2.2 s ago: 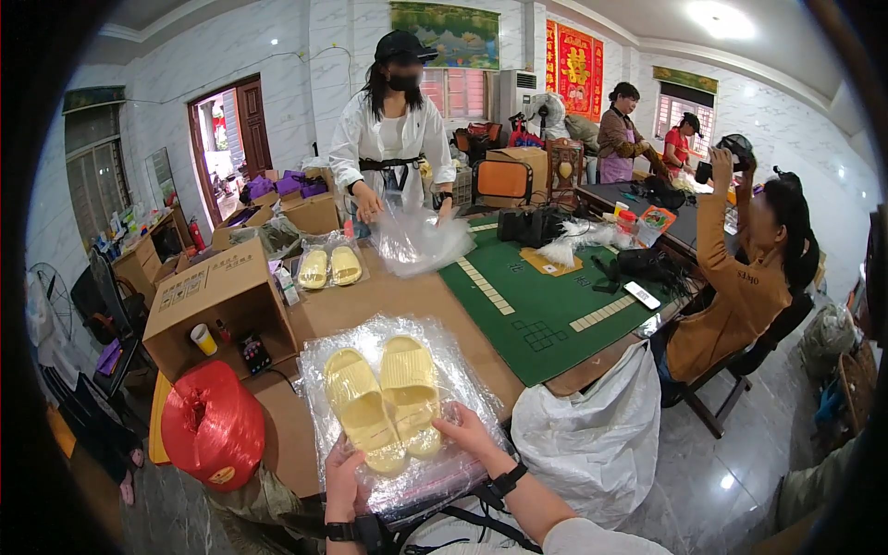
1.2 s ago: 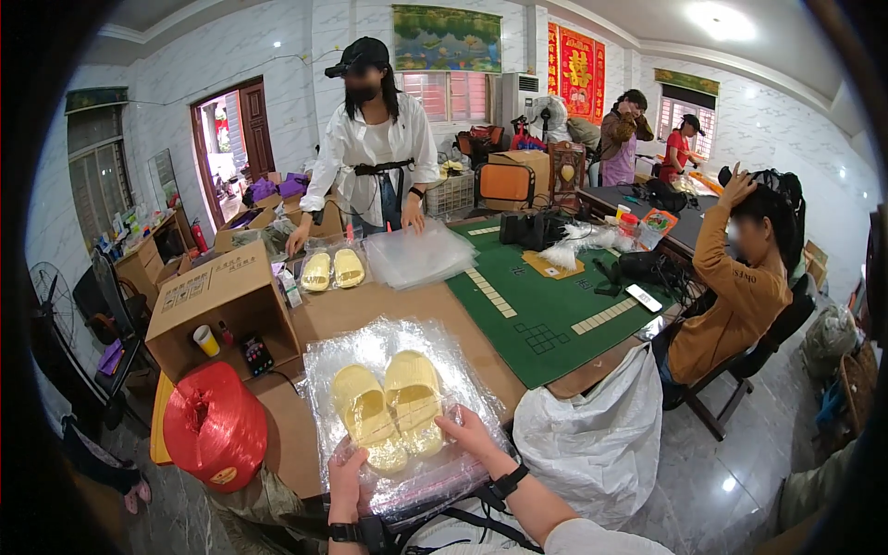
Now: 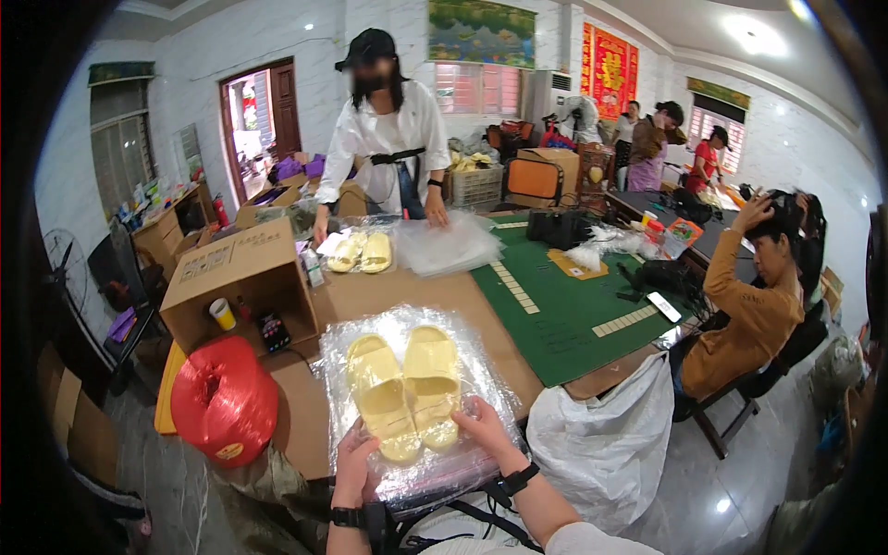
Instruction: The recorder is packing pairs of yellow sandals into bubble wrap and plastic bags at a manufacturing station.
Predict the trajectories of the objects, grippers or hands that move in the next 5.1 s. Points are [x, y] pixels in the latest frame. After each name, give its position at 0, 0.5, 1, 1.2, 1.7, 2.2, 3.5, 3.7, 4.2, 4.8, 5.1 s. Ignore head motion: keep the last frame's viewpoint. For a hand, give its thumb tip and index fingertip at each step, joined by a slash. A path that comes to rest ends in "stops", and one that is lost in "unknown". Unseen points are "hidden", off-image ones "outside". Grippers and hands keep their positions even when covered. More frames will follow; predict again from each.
left hand: [376, 442]/[364, 417] [378, 435]/[365, 407] [380, 432]/[360, 408] [382, 432]/[368, 414] [372, 430]/[363, 411] [365, 431]/[353, 409] [336, 424]/[341, 418] [332, 423]/[335, 420] [335, 415]/[346, 425] [397, 440]/[391, 416] [407, 444]/[399, 418]
right hand: [453, 414]/[461, 401] [457, 415]/[465, 398] [450, 403]/[462, 384] [449, 405]/[462, 393] [457, 406]/[459, 403] [475, 393]/[476, 388] [466, 402]/[471, 402] [466, 401]/[472, 403] [468, 398]/[475, 402] [468, 403]/[478, 398] [421, 440]/[419, 409]

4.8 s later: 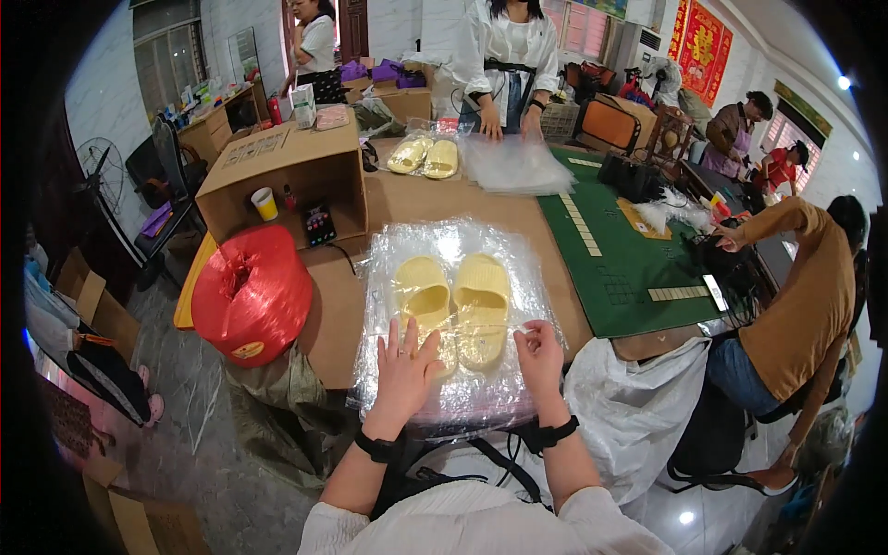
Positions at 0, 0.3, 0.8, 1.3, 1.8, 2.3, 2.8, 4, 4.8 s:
left hand: [436, 360]/[435, 332] [444, 366]/[443, 336] [447, 369]/[437, 337] [448, 376]/[434, 340] [452, 380]/[444, 345] [437, 356]/[422, 335] stops
right hand: [518, 335]/[529, 332] [463, 366]/[469, 331] [489, 360]/[508, 325] [490, 360]/[510, 326] [485, 363]/[494, 339] [492, 363]/[499, 342] stops

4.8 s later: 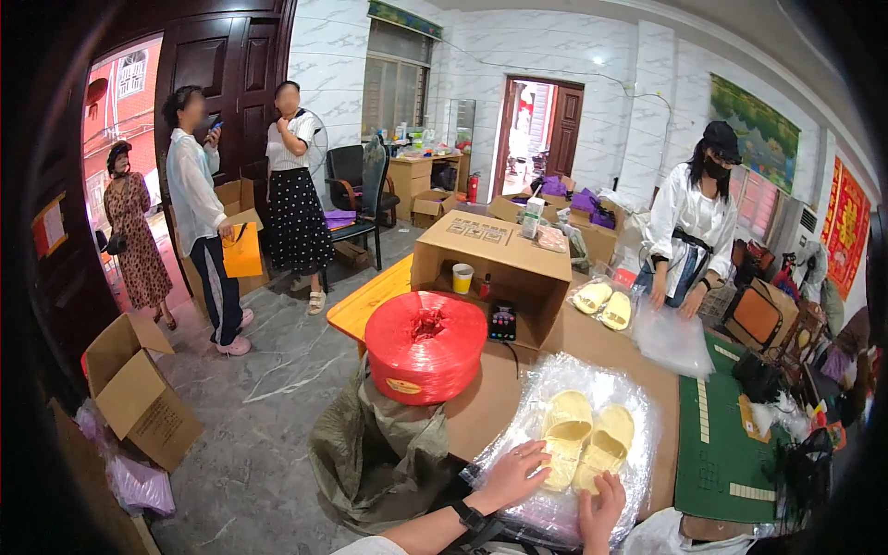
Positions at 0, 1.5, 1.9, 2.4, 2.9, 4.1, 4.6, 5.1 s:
left hand: [549, 470]/[549, 459] [534, 467]/[536, 456] [539, 470]/[542, 458] [540, 472]/[541, 459] [536, 463]/[529, 434] stops

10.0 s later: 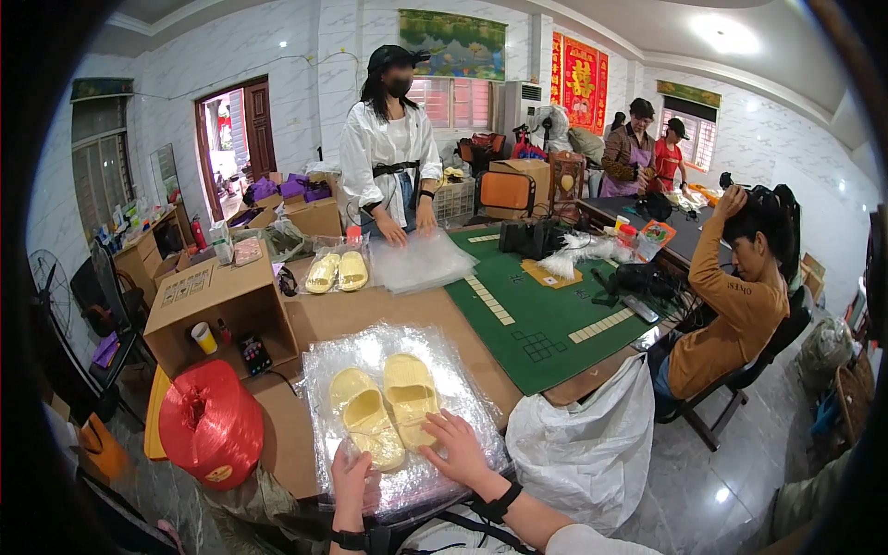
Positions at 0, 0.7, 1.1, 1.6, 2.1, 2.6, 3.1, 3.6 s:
right hand: [423, 449]/[426, 427] [416, 462]/[411, 455] [435, 427]/[420, 433] [436, 430]/[432, 422] stops

